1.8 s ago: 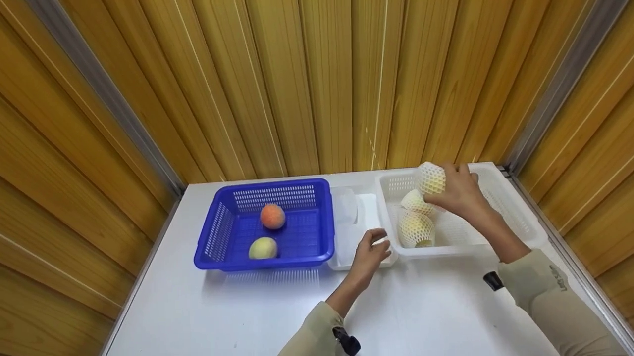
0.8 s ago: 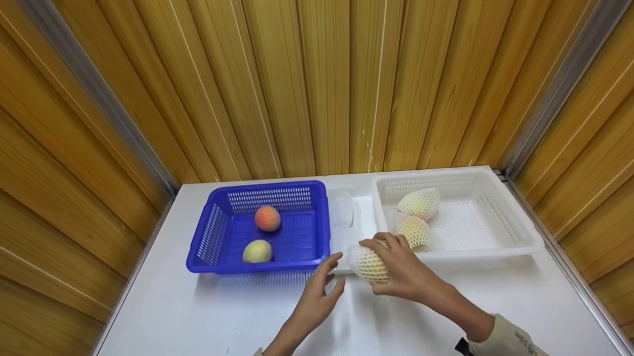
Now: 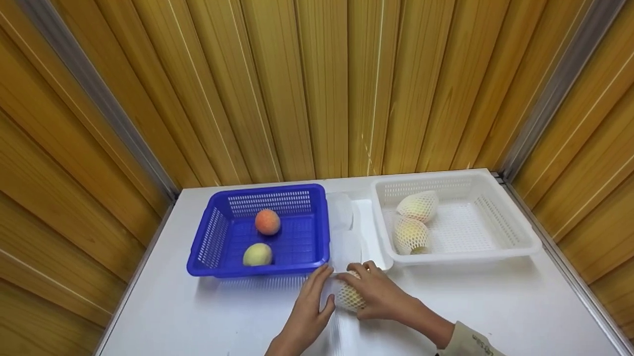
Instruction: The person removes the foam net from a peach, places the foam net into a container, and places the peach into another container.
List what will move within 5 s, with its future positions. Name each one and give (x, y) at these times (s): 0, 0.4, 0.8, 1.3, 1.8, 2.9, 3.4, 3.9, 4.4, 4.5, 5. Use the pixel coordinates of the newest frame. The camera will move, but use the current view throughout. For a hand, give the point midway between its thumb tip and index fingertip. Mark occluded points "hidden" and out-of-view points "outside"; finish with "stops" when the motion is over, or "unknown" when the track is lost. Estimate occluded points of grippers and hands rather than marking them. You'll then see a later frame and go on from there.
yellow-red peach: (352, 295) (354, 296) (348, 294) (346, 293) (344, 296) (340, 294) (343, 296) (347, 291) (356, 273) (357, 265) (355, 245)
white foam net: (349, 294) (351, 295) (348, 293) (347, 292) (343, 295) (339, 293) (342, 295) (347, 290) (355, 272) (355, 265) (354, 245)
left hand: (338, 285) (339, 287) (335, 288) (328, 294) (322, 296) (323, 293) (323, 293) (330, 292) (333, 288) (331, 284) (328, 261)
right hand: (353, 297) (359, 298) (358, 294) (363, 296) (347, 304) (342, 303) (347, 305) (353, 299) (360, 279) (360, 273) (360, 252)

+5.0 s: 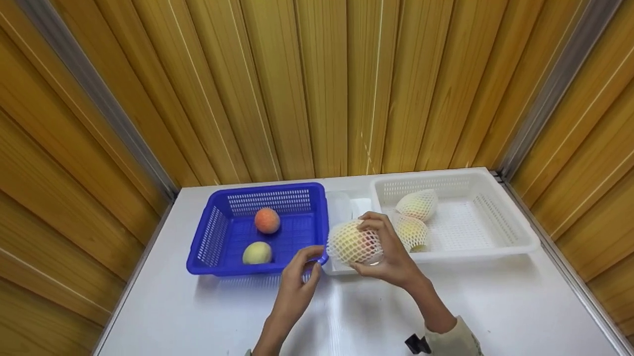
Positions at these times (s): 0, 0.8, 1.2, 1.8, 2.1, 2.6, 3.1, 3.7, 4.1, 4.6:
yellow-red peach: (355, 243) (347, 236) (351, 241) (349, 241) (346, 242) (342, 247) (339, 247) (329, 250) (327, 249) (321, 247)
left hand: (328, 259) (326, 243) (339, 252) (344, 250) (341, 248) (339, 251) (341, 253) (333, 256) (333, 255) (328, 255)
right hand: (360, 250) (354, 243) (355, 248) (355, 248) (353, 249) (352, 253) (354, 255) (361, 254) (368, 251) (380, 246)

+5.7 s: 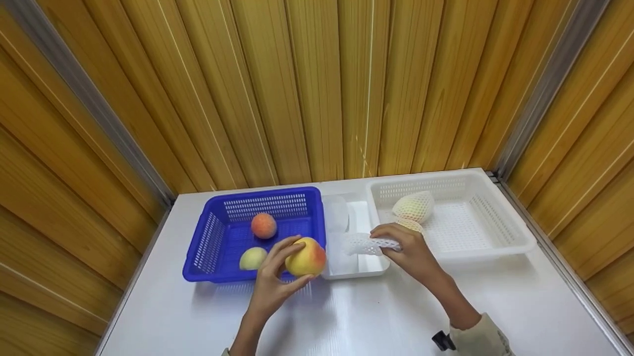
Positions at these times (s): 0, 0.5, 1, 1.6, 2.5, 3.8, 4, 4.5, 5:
yellow-red peach: (305, 257) (300, 258) (294, 260) (298, 260) (298, 259) (283, 248) (282, 248) (274, 240) (266, 233)
white foam net: (365, 244) (367, 243) (361, 240) (358, 233) (344, 249) (340, 251) stops
left hand: (314, 265) (309, 265) (304, 265) (308, 266) (306, 264) (292, 253) (292, 251) (283, 244) (275, 235)
right hand: (382, 246) (380, 246) (373, 245) (370, 239) (351, 245) (342, 264) (343, 266) (352, 235) (343, 264)

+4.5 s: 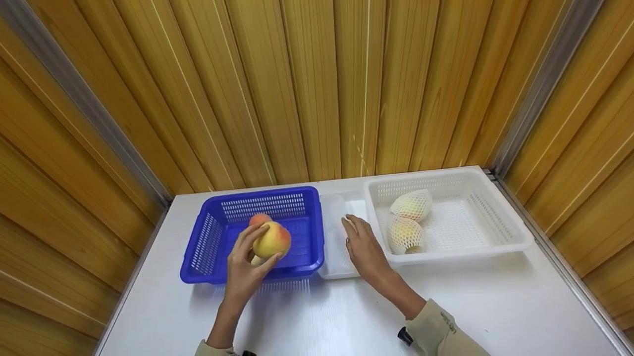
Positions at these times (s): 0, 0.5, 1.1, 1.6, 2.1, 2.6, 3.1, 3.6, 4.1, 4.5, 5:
yellow-red peach: (271, 240) (263, 233) (259, 232) (258, 228) (262, 227) (263, 228) (268, 229) (273, 230) (279, 237) (279, 241) (281, 245)
left hand: (280, 245) (273, 236) (270, 233) (269, 229) (274, 228) (276, 229) (281, 231) (285, 231) (290, 239) (291, 244) (294, 247)
right hand: (350, 235) (341, 264) (342, 261) (336, 256) (333, 256) stops

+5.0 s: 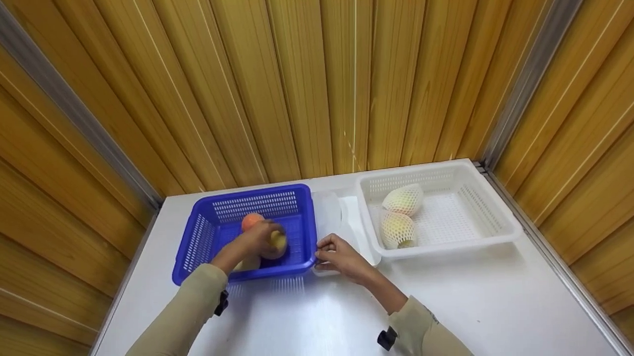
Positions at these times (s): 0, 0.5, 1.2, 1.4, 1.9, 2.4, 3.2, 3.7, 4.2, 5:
left hand: (287, 246) (286, 247) (285, 247) (295, 251) (324, 254) (350, 260) (378, 246) (383, 243) stops
right hand: (323, 255) (325, 255) (365, 236) (379, 232) (406, 228) (410, 227) (407, 228) (405, 228) (407, 221) (409, 196)

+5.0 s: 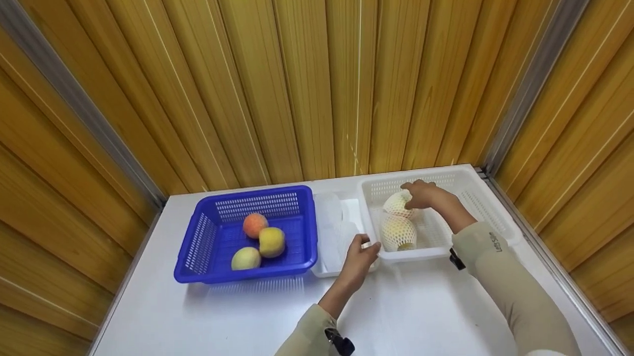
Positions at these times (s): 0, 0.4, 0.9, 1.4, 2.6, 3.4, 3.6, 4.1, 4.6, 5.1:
pale peach wrapped in foam net: (400, 203) (400, 204) (401, 206) (399, 204) (401, 205) (393, 166) (396, 170) (395, 185) (396, 201) (402, 211)
right hand: (410, 199) (401, 199) (406, 199) (401, 207) (402, 203) (400, 170) (402, 174) (402, 187) (401, 201) (406, 212)

